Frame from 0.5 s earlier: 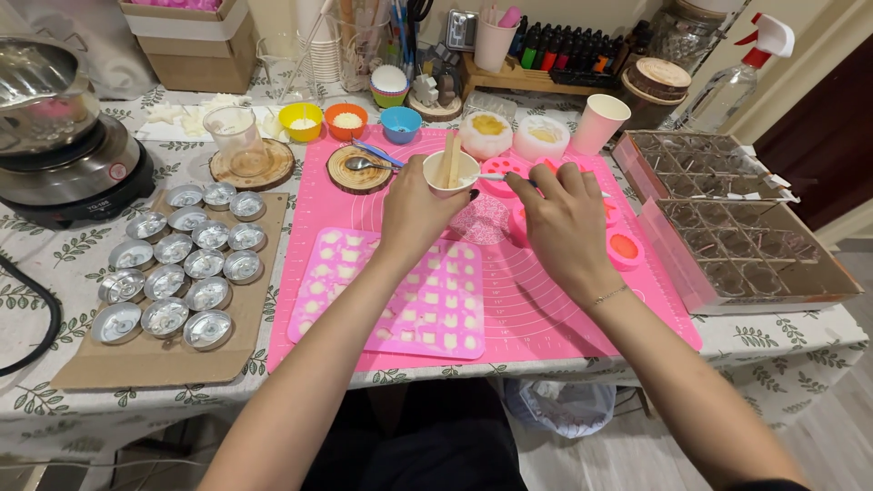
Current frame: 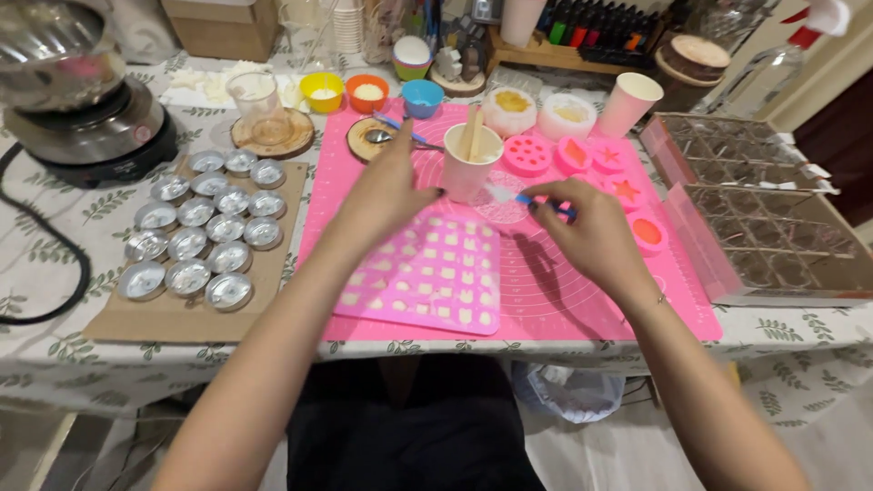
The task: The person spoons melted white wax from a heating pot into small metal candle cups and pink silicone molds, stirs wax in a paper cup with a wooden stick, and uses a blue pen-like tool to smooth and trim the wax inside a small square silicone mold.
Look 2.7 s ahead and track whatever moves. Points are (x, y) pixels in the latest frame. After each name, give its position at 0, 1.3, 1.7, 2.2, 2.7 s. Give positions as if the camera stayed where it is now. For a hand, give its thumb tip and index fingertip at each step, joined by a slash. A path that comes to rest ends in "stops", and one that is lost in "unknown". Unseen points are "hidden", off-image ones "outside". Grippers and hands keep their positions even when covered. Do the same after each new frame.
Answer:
blue pen-like scraper tool: (528, 202) (476, 297) (475, 302) (491, 266) hidden
left hand: (442, 193)/(403, 115) (415, 339)/(385, 233) (418, 337)/(386, 232) (414, 337)/(385, 231) (492, 195)/(425, 113)
right hand: (540, 204)/(529, 189) (485, 306)/(474, 289) (478, 310)/(468, 298) (495, 272)/(482, 260) (518, 168)/(512, 152)

